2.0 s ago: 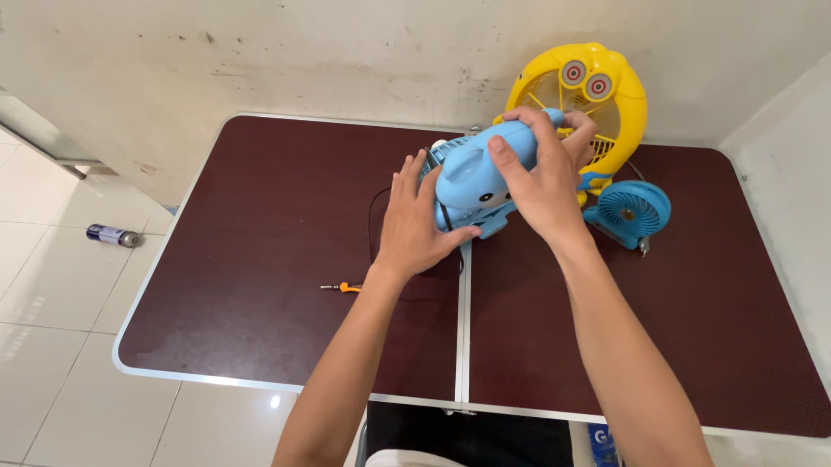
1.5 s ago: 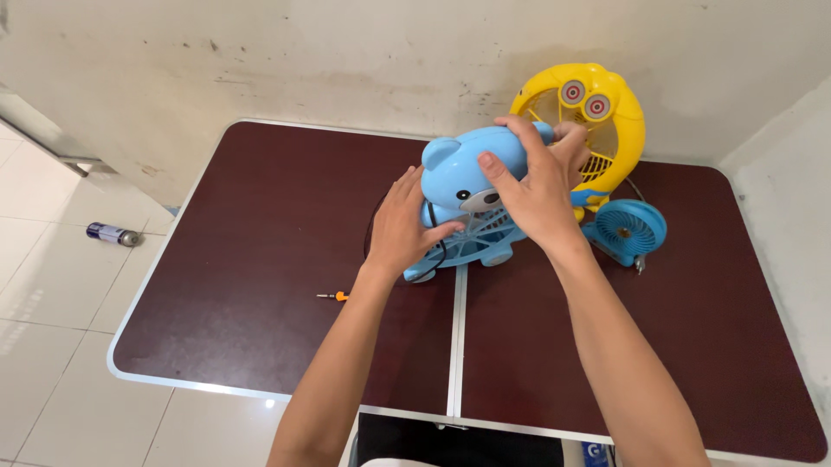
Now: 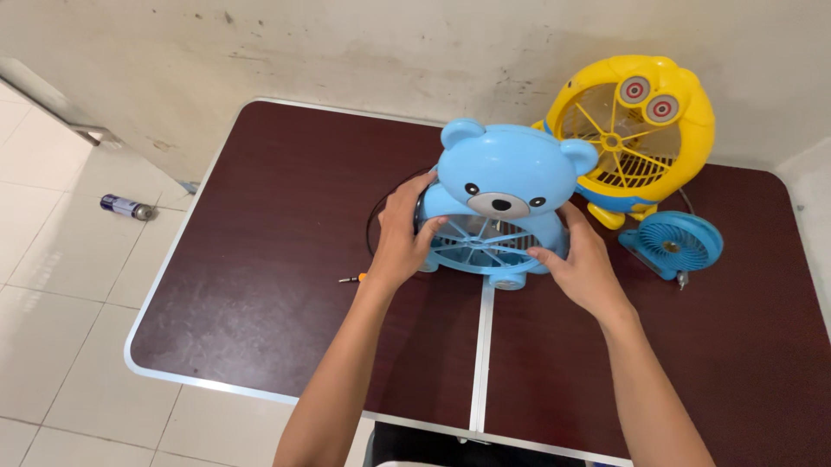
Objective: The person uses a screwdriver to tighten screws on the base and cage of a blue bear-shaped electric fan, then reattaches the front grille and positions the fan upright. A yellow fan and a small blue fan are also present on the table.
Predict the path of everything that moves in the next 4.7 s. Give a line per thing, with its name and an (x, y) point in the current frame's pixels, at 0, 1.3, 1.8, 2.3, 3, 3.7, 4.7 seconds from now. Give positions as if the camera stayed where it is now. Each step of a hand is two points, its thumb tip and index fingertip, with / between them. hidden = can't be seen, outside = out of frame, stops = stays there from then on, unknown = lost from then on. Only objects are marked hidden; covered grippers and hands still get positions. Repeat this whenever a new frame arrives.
blue bear-shaped fan: (499, 205) (443, 88) (433, 70) (440, 73) (435, 76) (459, 77) (459, 77)
left hand: (448, 219)/(432, 175) (396, 111)/(384, 73) (386, 97)/(378, 55) (392, 95)/(384, 53) (388, 99)/(379, 60) (393, 123)/(368, 75) (645, 186)/(654, 168)
right hand: (528, 251)/(555, 197) (492, 127)/(500, 80) (481, 110)/(491, 62) (483, 115)/(494, 70) (478, 121)/(488, 72) (479, 140)/(523, 76) (653, 182)/(674, 143)

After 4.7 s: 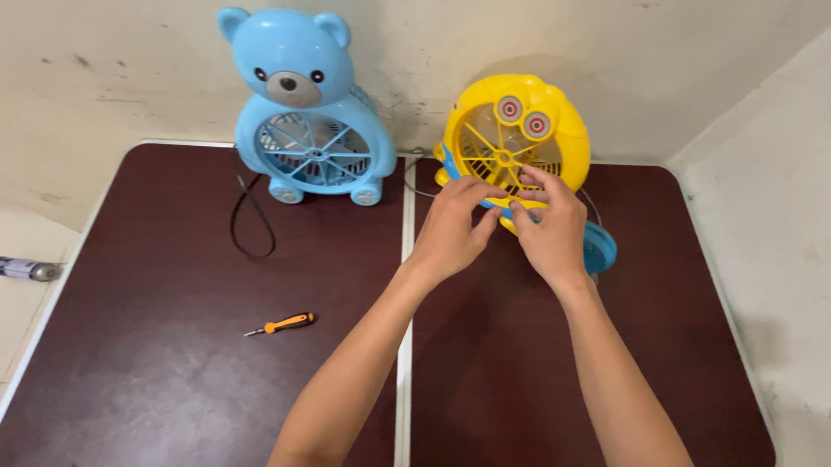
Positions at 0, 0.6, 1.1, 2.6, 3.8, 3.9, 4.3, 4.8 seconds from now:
yellow cartoon fan: (514, 149) (514, 149) (516, 150) (454, 213) (452, 277) (455, 285) (458, 292) (455, 295)
left hand: (498, 212)/(502, 194) (510, 155)/(500, 99) (498, 125)/(473, 73) (425, 254)/(391, 208) (397, 254)/(383, 236) (409, 262)/(389, 240) (417, 276)/(398, 247) (417, 282)/(397, 252)
right hand: (515, 204)/(524, 166) (548, 182)/(585, 129) (556, 187)/(588, 137) (516, 253)/(527, 219) (518, 247)/(507, 243) (520, 256)/(511, 251) (518, 282)/(515, 261) (513, 288)/(515, 266)

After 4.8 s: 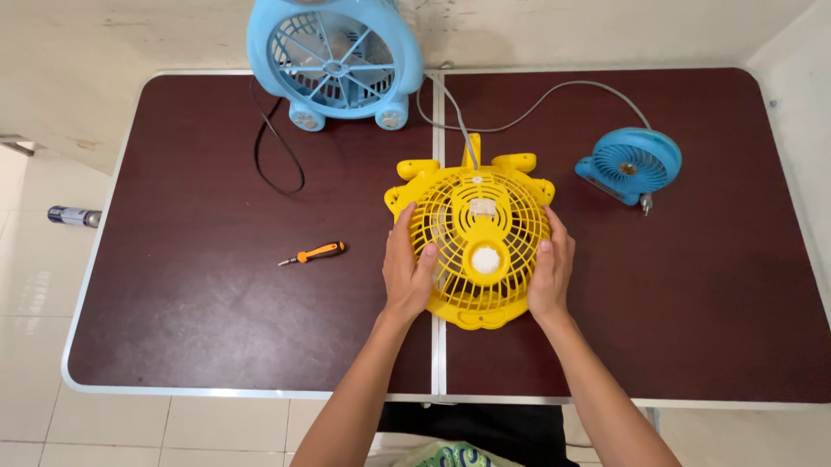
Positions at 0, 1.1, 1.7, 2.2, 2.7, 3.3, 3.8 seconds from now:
yellow cartoon fan: (478, 241) (468, 232) (474, 223) stops
orange and black screwdriver: (313, 253) (313, 253) (313, 253) (299, 259) (333, 251) (493, 268) (490, 284)
left hand: (432, 243)/(409, 206) (413, 240)/(382, 198) (277, 268)/(270, 244) (280, 279)/(283, 251) (327, 271)/(323, 256) (490, 293)/(478, 271) (487, 296)/(478, 280)
right hand: (544, 241)/(547, 211) (533, 223)/(537, 201) (301, 261)/(291, 246) (316, 269)/(300, 248) (329, 261)/(319, 224) (495, 285)/(483, 255) (490, 295)/(480, 272)

